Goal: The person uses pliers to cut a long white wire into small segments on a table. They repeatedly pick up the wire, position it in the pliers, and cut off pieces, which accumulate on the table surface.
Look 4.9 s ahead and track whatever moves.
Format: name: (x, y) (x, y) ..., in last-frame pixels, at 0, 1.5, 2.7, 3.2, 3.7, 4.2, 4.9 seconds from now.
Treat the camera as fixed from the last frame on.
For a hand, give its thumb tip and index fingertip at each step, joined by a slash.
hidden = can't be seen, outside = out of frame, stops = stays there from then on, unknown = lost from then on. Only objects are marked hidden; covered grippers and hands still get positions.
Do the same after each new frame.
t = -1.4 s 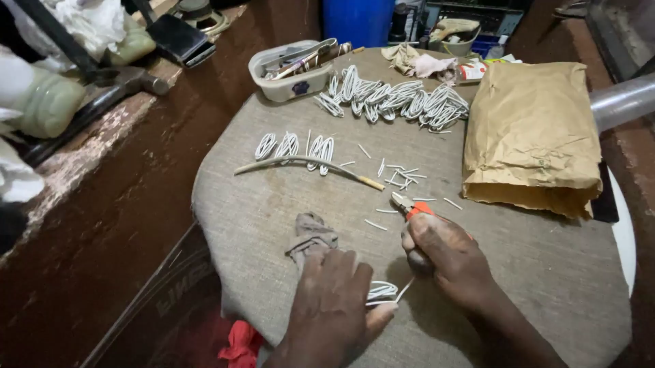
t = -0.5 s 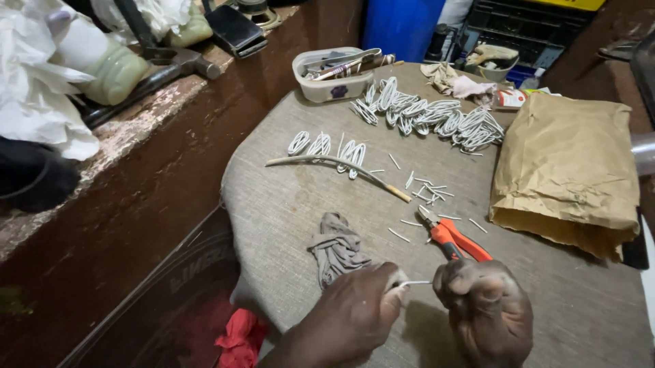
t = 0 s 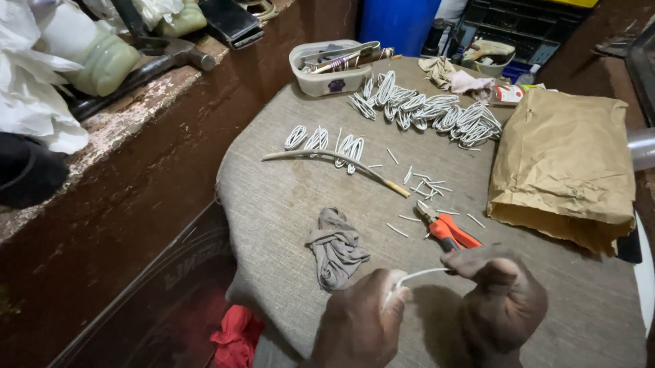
long white wire with coiled end: (404, 278) (429, 320) (401, 286) (401, 297) (380, 289) (386, 287) (390, 275)
left hand: (402, 292)/(400, 288) (423, 343)/(437, 348) (388, 311)/(387, 290) (395, 306)/(404, 293) (345, 238)/(361, 261) (335, 269)/(356, 255) (366, 316)/(350, 291)
right hand: (508, 266)/(464, 275) (548, 219)/(484, 258) (456, 255)/(430, 245) (438, 262)/(424, 250) (451, 245)/(439, 238) (482, 231)/(470, 222) (479, 221)/(469, 211)

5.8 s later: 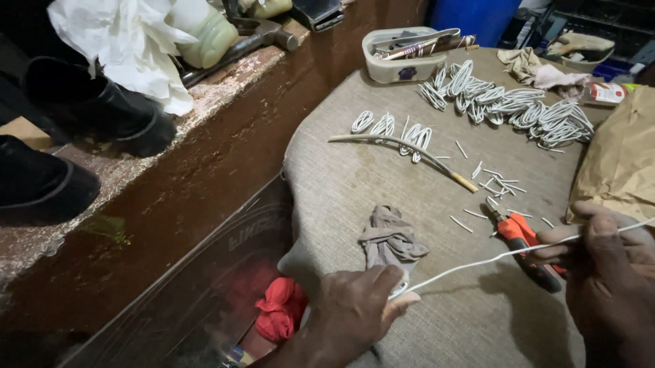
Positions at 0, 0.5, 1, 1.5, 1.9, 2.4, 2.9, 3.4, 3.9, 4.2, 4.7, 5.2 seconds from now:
long white wire with coiled end: (450, 271) (442, 274) (422, 282) (431, 288) (434, 285) (416, 297) (442, 308) (459, 314) (452, 298) (467, 295) (462, 260) (478, 275)
left hand: (418, 298)/(396, 282) (404, 306)/(392, 292) (405, 302)/(394, 292) (414, 307)/(420, 282) (415, 299)/(400, 291) (370, 242)/(373, 256) (385, 289)/(379, 276) (418, 355)/(409, 324) (421, 314)/(405, 280) (433, 333)/(440, 311) (407, 285)/(401, 258) (433, 317)/(457, 291)
right hand: (599, 218)/(579, 208) (592, 243)/(493, 255) (567, 232)/(479, 264) (546, 232)/(485, 277) (494, 237)/(458, 246) (509, 237)/(476, 254) (540, 230)/(515, 250) (552, 218)/(525, 218) unknown

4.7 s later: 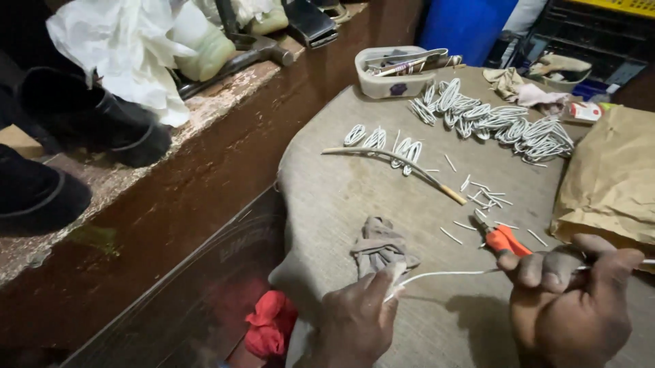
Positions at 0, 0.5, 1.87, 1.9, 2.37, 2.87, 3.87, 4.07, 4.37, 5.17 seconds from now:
long white wire with coiled end: (450, 273) (465, 288) (476, 281) (475, 283) (479, 298) (497, 326) (503, 312) (495, 287) (503, 298) (484, 290)
left hand: (398, 299)/(391, 272) (423, 330)/(446, 304) (445, 337)/(457, 301) (443, 338)/(457, 304) (421, 296)/(418, 325) (399, 301)/(396, 308) (424, 362)/(396, 338) (419, 322)/(386, 304) (416, 354)/(394, 329) (437, 338)/(400, 355)
right hand: (632, 256)/(576, 241) (623, 222)/(578, 235) (557, 196)/(517, 224) (552, 195)/(513, 221) (561, 192)/(530, 214) outside/(626, 227) (639, 211)/(637, 221) outside/(654, 246) outside/(653, 221) (611, 175)/(561, 188)

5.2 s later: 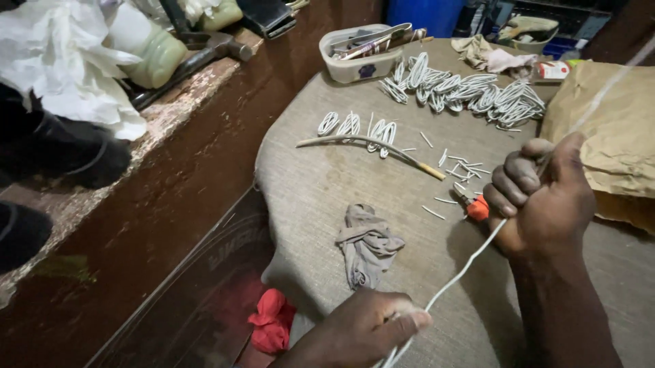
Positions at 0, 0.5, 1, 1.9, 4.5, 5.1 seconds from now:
long white wire with coiled end: (469, 263) (431, 266) (457, 270) (449, 240) (503, 307) (454, 228)
left hand: (428, 316)/(395, 336) (315, 226)/(336, 234) (406, 341)/(397, 317) (367, 266)/(322, 262) (379, 342)/(388, 315) (322, 193)/(321, 187)
right hand: (580, 133)/(534, 152) (575, 181)/(543, 202) (577, 134)/(546, 166) (654, 199)/(601, 233) outside/(648, 257) (610, 254)/(551, 259)

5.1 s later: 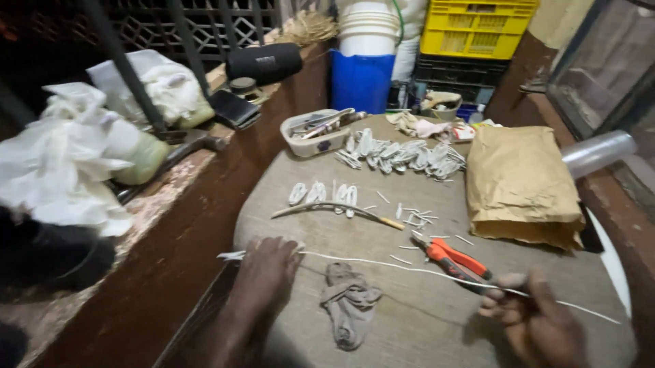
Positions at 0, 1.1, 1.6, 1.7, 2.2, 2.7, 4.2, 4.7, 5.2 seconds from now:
orange-handled cutting pliers: (448, 257) (448, 257) (448, 257) (448, 257) (456, 258) (483, 248) (416, 238) (408, 233) (421, 246)
long white wire with coiled end: (420, 271) (443, 281) (381, 269) (383, 270) (393, 275) (363, 314) (325, 303) (321, 305) (331, 304)
left hand: (300, 258)/(298, 253) (433, 293)/(432, 278) (451, 304)/(452, 284) (459, 300)/(456, 284) (464, 306)/(466, 291) (462, 301)/(473, 284) (385, 244)/(375, 232) (378, 243)/(377, 231) (395, 255)/(396, 233)
right hand: (539, 271)/(501, 284) (592, 246)/(571, 291) (563, 282)/(535, 315) (527, 299)/(509, 307) (449, 277)/(459, 261) (467, 266)/(463, 264) (415, 254)/(406, 249) (407, 250)/(396, 240) (404, 258)/(397, 248)

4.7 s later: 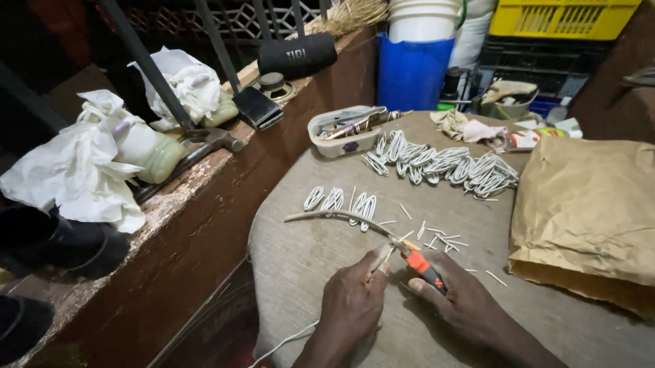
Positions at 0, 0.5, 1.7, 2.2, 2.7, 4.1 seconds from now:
orange-handled cutting pliers: (419, 263) (433, 281) (454, 268) (459, 259) (440, 263) (437, 271)
long white wire with coiled end: (310, 326) (313, 332) (304, 343) (324, 313) (327, 319) (298, 318)
left hand: (381, 269)/(387, 253) (395, 289)/(402, 263) (394, 257)/(411, 244) (410, 245)/(402, 256) (416, 257)/(413, 266) (393, 277)/(388, 284)
right hand: (415, 282)/(407, 266) (411, 291)/(407, 275) (431, 275)/(439, 298) (439, 271)/(429, 253) (424, 276)/(431, 262) (419, 290)/(409, 284)

